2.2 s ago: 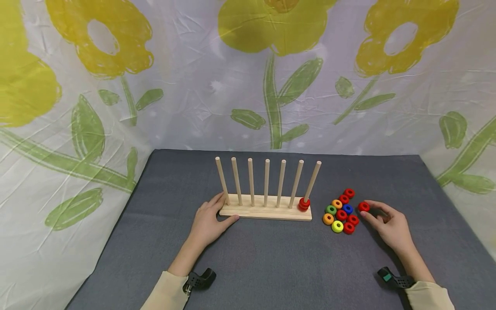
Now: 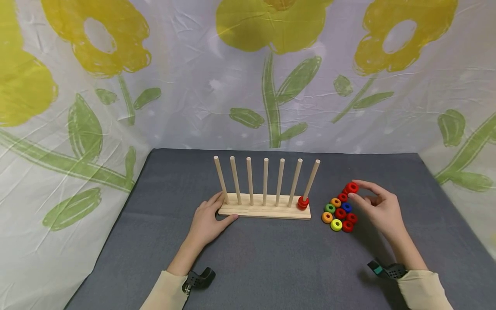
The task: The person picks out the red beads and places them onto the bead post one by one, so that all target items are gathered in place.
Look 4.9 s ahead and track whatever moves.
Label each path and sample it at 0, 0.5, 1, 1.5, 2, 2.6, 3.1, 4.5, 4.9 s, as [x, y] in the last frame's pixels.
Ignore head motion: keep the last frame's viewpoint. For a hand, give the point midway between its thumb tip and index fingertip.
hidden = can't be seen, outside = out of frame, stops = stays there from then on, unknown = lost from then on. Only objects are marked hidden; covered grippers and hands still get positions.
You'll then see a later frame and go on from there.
red wooden bead: [352, 188] [348, 185] [344, 182] [341, 177] [337, 171] [333, 163] [326, 157] [317, 163] [317, 163]
right hand: [343, 188] [340, 186] [336, 183] [332, 178] [329, 172] [325, 165] [318, 159] [310, 166] [310, 166]

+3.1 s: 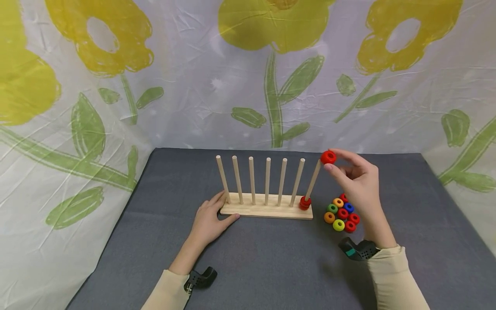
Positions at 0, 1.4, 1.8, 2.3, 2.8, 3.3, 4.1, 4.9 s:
red wooden bead: [329, 157] [320, 163] [320, 163] [319, 164] [307, 197] stops
right hand: [320, 159] [312, 166] [312, 166] [312, 166] [311, 165] [310, 166] [335, 176] [357, 203]

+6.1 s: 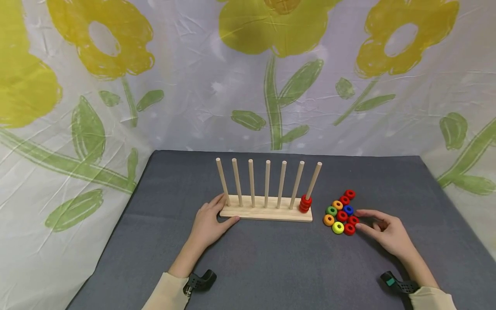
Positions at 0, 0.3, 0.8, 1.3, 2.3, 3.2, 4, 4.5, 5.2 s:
red wooden bead: [353, 221] [353, 221] [353, 221] [353, 221] [354, 220] [357, 216] [358, 215] [358, 212] [353, 203]
right hand: [348, 218] [347, 219] [346, 220] [346, 221] [346, 221] [348, 217] [349, 215] [349, 212] [344, 204]

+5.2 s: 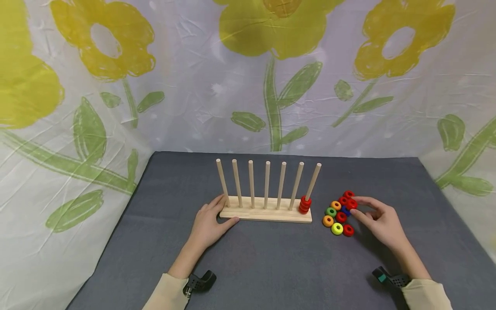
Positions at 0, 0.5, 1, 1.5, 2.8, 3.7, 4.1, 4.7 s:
red wooden bead: [352, 204] [344, 197] [340, 195] [337, 191] [328, 178] [328, 170] [329, 166] [325, 161]
right hand: [343, 205] [336, 198] [332, 195] [330, 192] [321, 180] [323, 171] [324, 168] [319, 163]

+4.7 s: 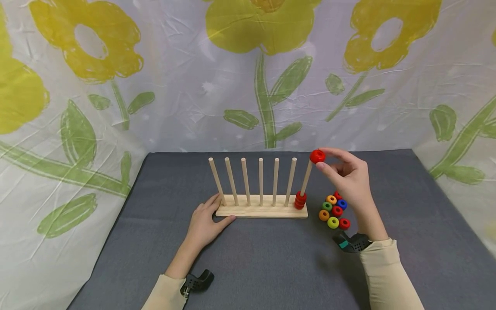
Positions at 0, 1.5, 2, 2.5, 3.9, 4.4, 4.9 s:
red wooden bead: [318, 156] [311, 162] [312, 163] [312, 162] [302, 192] stops
right hand: [312, 159] [305, 164] [307, 165] [306, 164] [303, 165] [307, 166] [320, 174]

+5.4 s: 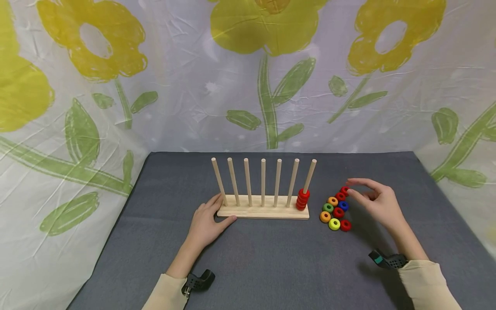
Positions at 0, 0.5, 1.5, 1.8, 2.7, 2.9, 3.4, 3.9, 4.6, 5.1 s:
right hand: [340, 187] [349, 195] [341, 190] [338, 189] stops

